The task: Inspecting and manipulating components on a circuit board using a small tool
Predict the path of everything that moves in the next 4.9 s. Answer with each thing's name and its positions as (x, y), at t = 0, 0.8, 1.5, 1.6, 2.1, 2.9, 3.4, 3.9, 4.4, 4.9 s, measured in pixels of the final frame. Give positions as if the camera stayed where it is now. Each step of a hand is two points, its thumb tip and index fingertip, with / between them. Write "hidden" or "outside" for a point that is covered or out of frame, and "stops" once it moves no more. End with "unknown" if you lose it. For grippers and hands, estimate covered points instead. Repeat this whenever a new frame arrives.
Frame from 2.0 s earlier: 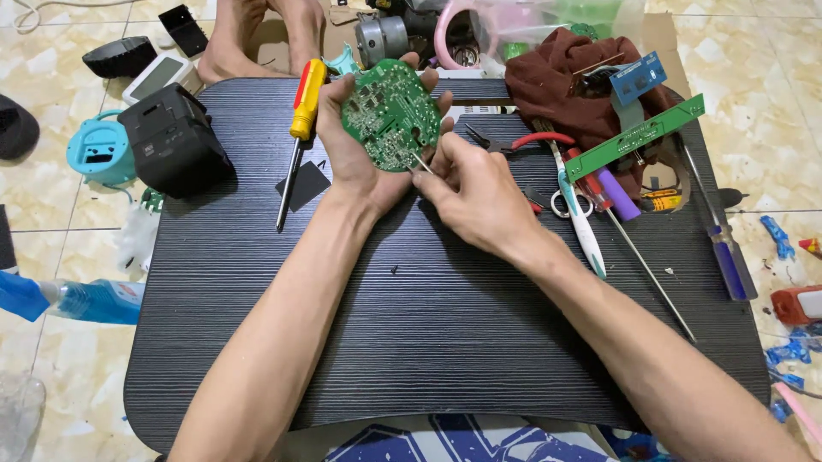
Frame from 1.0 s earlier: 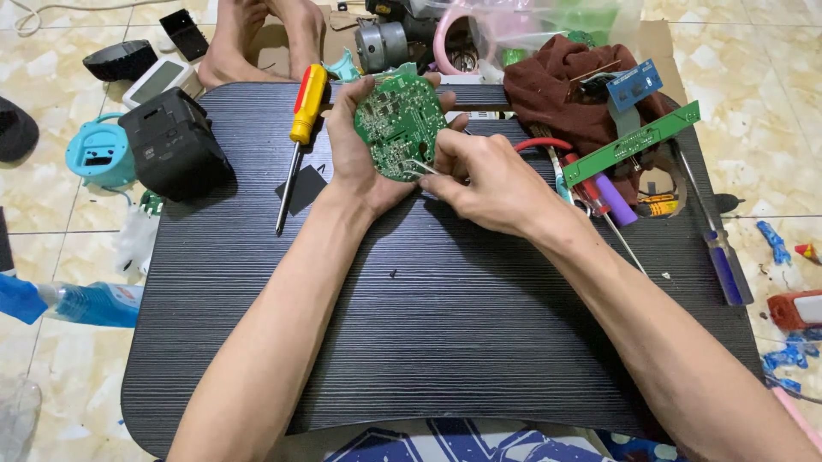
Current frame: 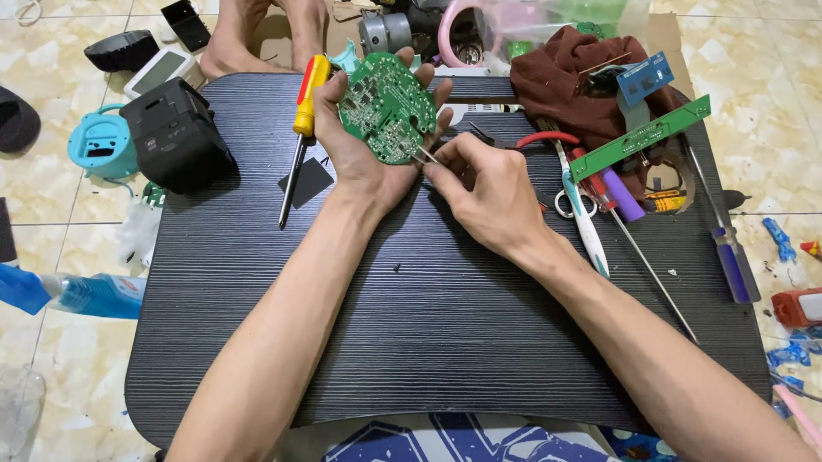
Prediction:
round green circuit board: (387, 108) (389, 107) (392, 111) (395, 111) (394, 114) (400, 123) (398, 121) (394, 112) (398, 112) (385, 110)
metal tweezers: (434, 162) (431, 164) (439, 156) (439, 153) (440, 174) (439, 185) (442, 182) (437, 166) (433, 168) (437, 183)
left hand: (338, 80)/(402, 50) (344, 82)/(405, 47) (344, 79)/(413, 53) (346, 77)/(419, 53) (347, 77)/(417, 61) (359, 79)/(432, 75) (359, 77)/(433, 74) (346, 79)/(416, 54) (351, 80)/(421, 53) (335, 87)/(399, 51)
right hand: (434, 172)/(439, 169) (433, 163)/(434, 180) (437, 168)/(438, 174) (439, 166)/(445, 161) (437, 176)/(441, 173) (431, 191)/(433, 180) (431, 186)/(437, 180) (439, 177)/(444, 180) (435, 174)/(439, 186) (429, 162)/(429, 180)

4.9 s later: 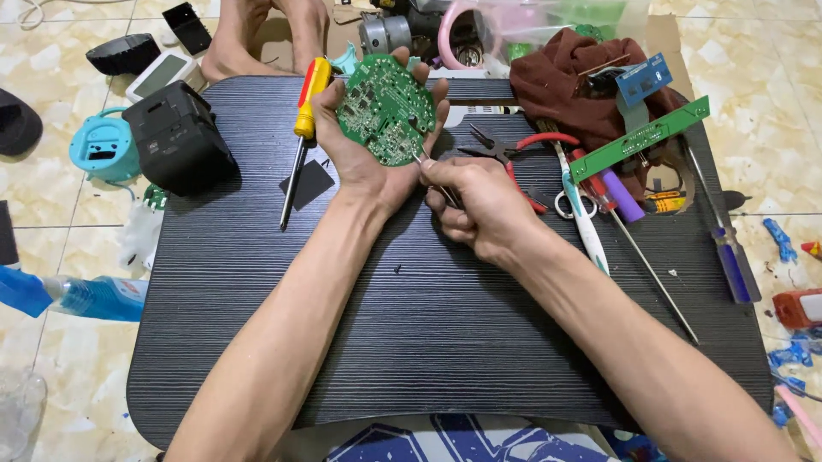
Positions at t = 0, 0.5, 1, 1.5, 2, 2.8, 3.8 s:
metal tweezers: (438, 182) (430, 170) (438, 178) (430, 164) (438, 146) stops
left hand: (337, 86)/(400, 50) (349, 80)/(418, 61) (345, 85)/(407, 51) (352, 76)/(419, 51) (341, 75)/(409, 49) (344, 72)/(411, 58) (342, 67)/(411, 45)
right hand: (430, 161)/(430, 179) (428, 183)/(438, 190) (430, 164)/(433, 177) (425, 169)/(436, 184) (435, 155)/(439, 160) (433, 168)/(435, 168) (436, 163)/(448, 162)

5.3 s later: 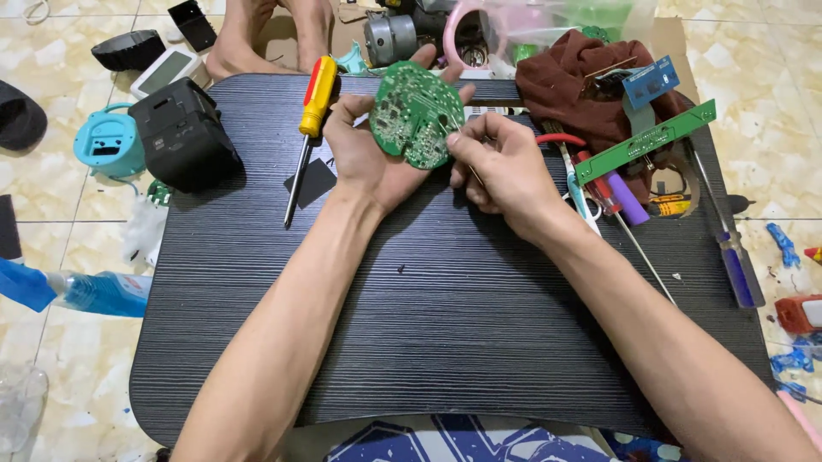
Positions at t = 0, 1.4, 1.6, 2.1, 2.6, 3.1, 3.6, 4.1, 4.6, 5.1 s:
left hand: (371, 98)/(428, 48) (378, 61)/(443, 51) (377, 60)/(439, 49) (378, 71)/(434, 58) (367, 84)/(418, 58) (372, 85)/(419, 53) (381, 85)/(426, 56) (385, 75)/(439, 62) (386, 75)/(445, 61) (381, 76)/(434, 53)
right hand: (456, 138)/(459, 147) (466, 141)/(474, 154) (464, 144)/(473, 156) (461, 146)/(471, 159) (460, 137)/(467, 157) (467, 136)/(458, 153) (468, 133)/(457, 149) (462, 142)/(471, 159) (468, 147)/(475, 161) (476, 134)/(470, 157)

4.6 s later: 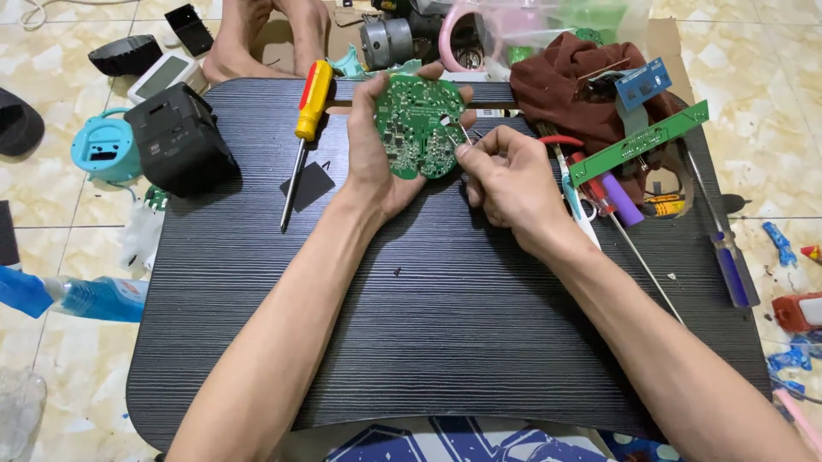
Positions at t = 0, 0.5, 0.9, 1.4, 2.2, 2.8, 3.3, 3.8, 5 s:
round green circuit board: (419, 124) (418, 119) (416, 115) (400, 115) (400, 119) (400, 124) (400, 122) (401, 127) (413, 130)
metal tweezers: (465, 145) (470, 157) (464, 132) (446, 138) (439, 142) (439, 153) (439, 144) (437, 151) (446, 146)
left hand: (382, 77)/(440, 63) (376, 78)/(429, 54) (369, 73)/(419, 52) (357, 62)/(425, 60) (359, 67)/(427, 65) (362, 76)/(427, 70) (361, 71)/(432, 66) (369, 76)/(437, 80) (364, 81)/(407, 64)
right hand: (464, 148)/(471, 162) (472, 135)/(467, 158) (461, 143)/(461, 150) (448, 149)/(450, 142) (445, 153)/(450, 154) (446, 160)/(445, 154) (447, 155)/(452, 154) (447, 160)/(450, 157) (455, 154)/(456, 156)

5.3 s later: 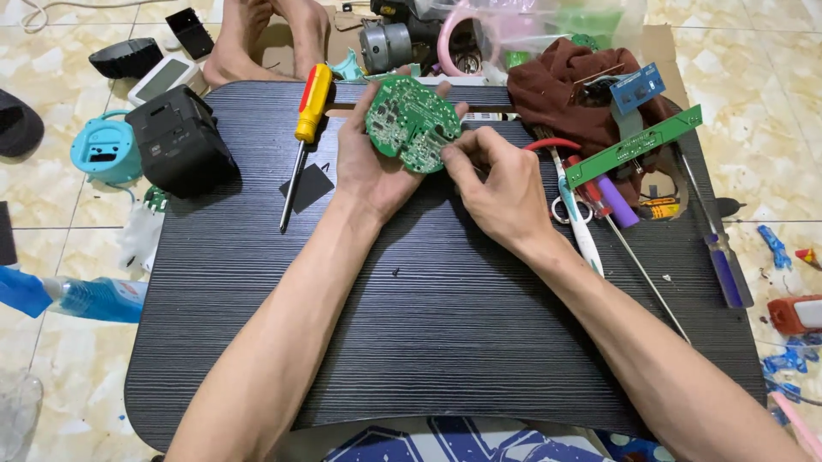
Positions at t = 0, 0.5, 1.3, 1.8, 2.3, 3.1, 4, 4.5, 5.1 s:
metal tweezers: (447, 144) (437, 149) (437, 149) (435, 151) (438, 150) (432, 156) (436, 155) (439, 154) (445, 157)
left hand: (374, 83)/(406, 68) (360, 82)/(410, 62) (356, 92)/(404, 68) (357, 90)/(403, 58) (354, 92)/(407, 57) (356, 98)/(401, 65) (362, 84)/(422, 67) (368, 82)/(418, 68) (364, 73)/(421, 59)
right hand: (448, 156)/(452, 157) (442, 160)/(448, 159) (444, 163)/(453, 163) (442, 163)/(446, 159) (448, 160)/(451, 160) (443, 163)/(447, 165) (443, 164)/(451, 165) (445, 160)/(451, 164) (445, 166)/(457, 173)

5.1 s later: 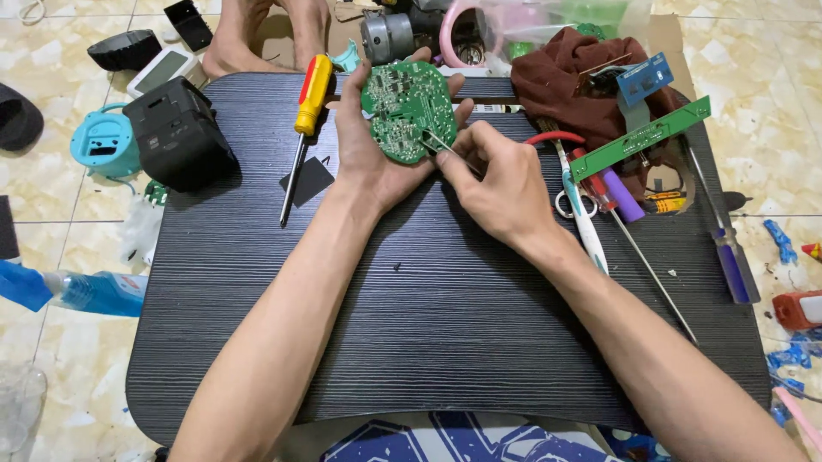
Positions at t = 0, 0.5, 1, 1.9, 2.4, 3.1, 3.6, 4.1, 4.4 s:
metal tweezers: (446, 150) (438, 151) (442, 151) (429, 150) (424, 152) (426, 156) (433, 149) (425, 150) (431, 146)
left hand: (364, 65)/(422, 50) (363, 65)/(425, 53) (370, 61)/(432, 51) (360, 67)/(421, 56) (352, 77)/(411, 63) (353, 81)/(410, 61) stops
right hand: (446, 160)/(458, 166) (442, 161)/(449, 167) (444, 160)/(450, 154) (437, 155)/(437, 142) (434, 158)/(445, 163) (430, 166)/(437, 169) (437, 155)/(452, 168) (431, 161)/(441, 165) (438, 154)/(444, 164)

